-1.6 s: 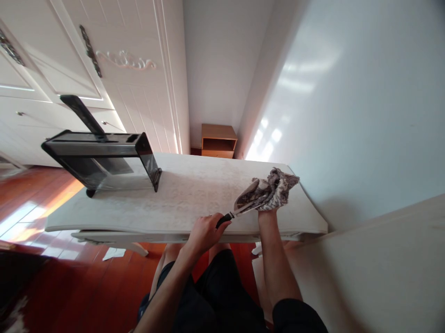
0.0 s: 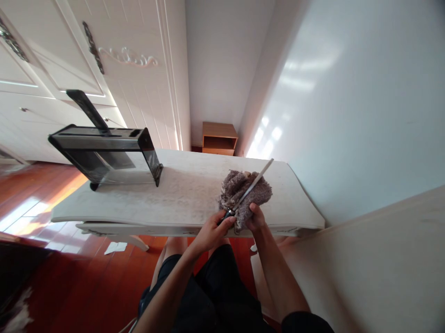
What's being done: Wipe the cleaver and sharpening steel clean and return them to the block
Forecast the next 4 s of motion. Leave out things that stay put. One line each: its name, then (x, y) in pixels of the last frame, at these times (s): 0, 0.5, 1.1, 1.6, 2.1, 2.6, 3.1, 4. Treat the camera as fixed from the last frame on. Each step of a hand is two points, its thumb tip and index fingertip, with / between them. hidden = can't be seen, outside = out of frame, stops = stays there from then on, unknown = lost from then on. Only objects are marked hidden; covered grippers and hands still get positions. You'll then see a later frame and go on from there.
black-handled sharpening steel: (244, 196) (238, 211) (238, 195) (239, 206) (236, 198) (241, 197) (246, 202) (223, 212)
gray-brown cleaning cloth: (245, 194) (255, 188) (242, 193) (258, 183) (242, 196) (248, 195) (255, 196) (275, 185)
left hand: (233, 217)/(225, 225) (239, 220)/(230, 228) (231, 210)/(226, 223) (229, 218)/(225, 233) (224, 216)/(218, 232) (227, 218)/(225, 224) (229, 216)/(229, 230) (201, 225)/(201, 231)
right hand: (249, 204)/(242, 201) (257, 186)/(249, 184) (243, 201)/(239, 197) (261, 181)/(254, 179) (240, 201)/(240, 198) (242, 197)/(243, 194) (248, 198)/(249, 195) (266, 187)/(272, 181)

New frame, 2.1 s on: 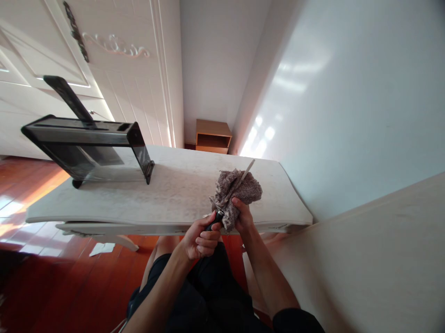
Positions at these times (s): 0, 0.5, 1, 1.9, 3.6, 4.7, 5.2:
black-handled sharpening steel: (230, 195) (234, 195) (239, 200) (217, 209) (211, 209) (214, 196) (229, 182)
gray-brown cleaning cloth: (236, 193) (242, 193) (248, 193) (268, 183) hidden (254, 192) (233, 187)
left hand: (218, 214)/(212, 229) (220, 216)/(218, 222) (223, 214)/(222, 227) (194, 223)/(194, 229) (181, 213)/(183, 210) (191, 204)/(186, 199) (213, 195)/(207, 203)
right hand: (233, 198)/(234, 196) (236, 195)/(237, 192) (242, 196)/(242, 193) (259, 185)/(265, 179) unknown

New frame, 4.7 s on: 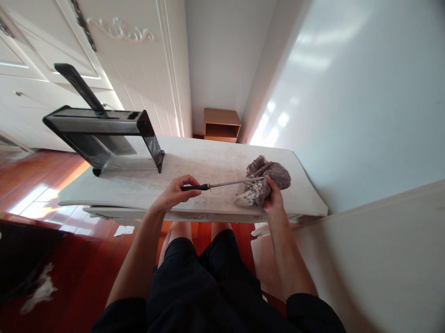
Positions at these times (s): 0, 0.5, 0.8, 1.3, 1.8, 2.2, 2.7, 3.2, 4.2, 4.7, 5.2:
black-handled sharpening steel: (224, 184) (239, 170) (236, 167) (237, 166) (241, 167) (235, 164) (246, 169) (236, 163) (219, 159) (223, 159) (213, 160)
gray-brown cleaning cloth: (264, 181) (243, 176) (245, 175) (246, 177) (244, 177) (241, 176) (246, 178) (245, 181) (249, 186) (236, 178) (232, 183)
left hand: (201, 192)/(195, 187) (223, 184)/(216, 192) (219, 180)/(216, 191) (227, 188)/(224, 189) (226, 189)/(224, 192) (221, 184)/(219, 193) (224, 182)/(223, 193) (223, 180)/(223, 191) (215, 176)/(218, 184) (216, 179)/(219, 189) (210, 179)/(215, 189)
right hand: (266, 176)/(262, 176) (237, 178)/(237, 176) (234, 182)/(242, 175) (234, 181)/(242, 176) (232, 185)/(238, 180) (229, 183)/(236, 181) (237, 186)/(237, 183) (243, 182)/(237, 180) (243, 187)/(254, 176) (227, 183)/(232, 168) (225, 183)/(223, 175)

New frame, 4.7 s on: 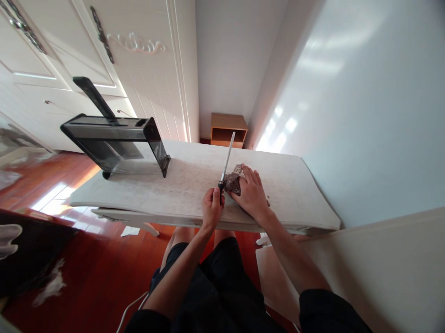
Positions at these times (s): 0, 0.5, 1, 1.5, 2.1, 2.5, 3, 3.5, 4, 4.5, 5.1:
black-handled sharpening steel: (226, 166) (216, 167) (221, 166) (220, 166) (218, 167) (220, 169) (217, 169) (214, 161) (225, 169) (231, 169) (234, 170)
gray-brown cleaning cloth: (239, 185) (236, 191) (233, 190) stops
left hand: (219, 187)/(222, 196) (212, 186)/(217, 196) (217, 190)/(221, 197) (213, 184)/(217, 196) (211, 185)/(212, 196) (213, 186)/(213, 195) (211, 186)/(212, 198) (208, 182)/(213, 192) (216, 191)/(216, 193) (214, 191)/(216, 201) (224, 193)/(216, 202)
right hand: (231, 190)/(236, 174) (228, 190)/(226, 182) (227, 191)/(219, 185) (226, 184)/(224, 186) (221, 183)/(220, 183) (225, 188)/(222, 185) (221, 184)/(219, 182) (237, 182)/(236, 176) (226, 186)/(220, 179) (225, 188)/(219, 184) (232, 192)/(228, 186)

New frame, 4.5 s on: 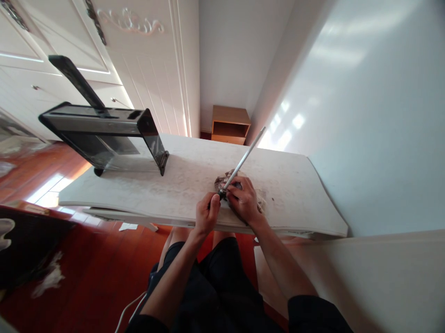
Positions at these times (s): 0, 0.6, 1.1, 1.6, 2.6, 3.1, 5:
black-handled sharpening steel: (236, 171) (239, 172) (241, 174) (232, 174) (213, 168) (217, 166) (241, 184)
gray-brown cleaning cloth: (236, 191) (236, 192) (235, 192) (234, 193) (235, 194) (246, 189) (251, 232)
left hand: (217, 195)/(219, 205) (228, 198)/(218, 206) (226, 199)/(228, 209) (218, 191)/(223, 206) (219, 190)/(222, 190) (227, 190)/(228, 184) (252, 183)/(246, 181)
right hand: (228, 191)/(222, 187) (237, 196)/(233, 191) (235, 195)/(229, 191) (234, 192)/(228, 188) (235, 192)/(237, 179) (248, 180)/(249, 181) (245, 220)/(240, 196)

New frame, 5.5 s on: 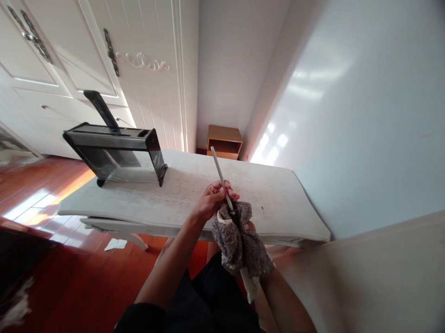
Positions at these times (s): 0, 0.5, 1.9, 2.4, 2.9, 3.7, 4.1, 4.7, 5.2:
black-handled sharpening steel: (227, 194) (223, 194) (233, 183) (264, 194) (259, 224) (212, 190) (198, 187) (197, 180) (115, 155)
gray-brown cleaning cloth: (243, 235) (245, 235) (256, 239) (272, 206) (278, 212) (295, 190) (303, 191) (293, 195) (286, 191)
left hand: (228, 191)/(228, 189) (223, 186)/(221, 185) (252, 202)/(236, 180) (247, 219)/(247, 214) (244, 236)/(244, 247) (197, 208)/(194, 202) (185, 203)/(179, 196) (182, 197)/(175, 189) (79, 183)/(68, 171)

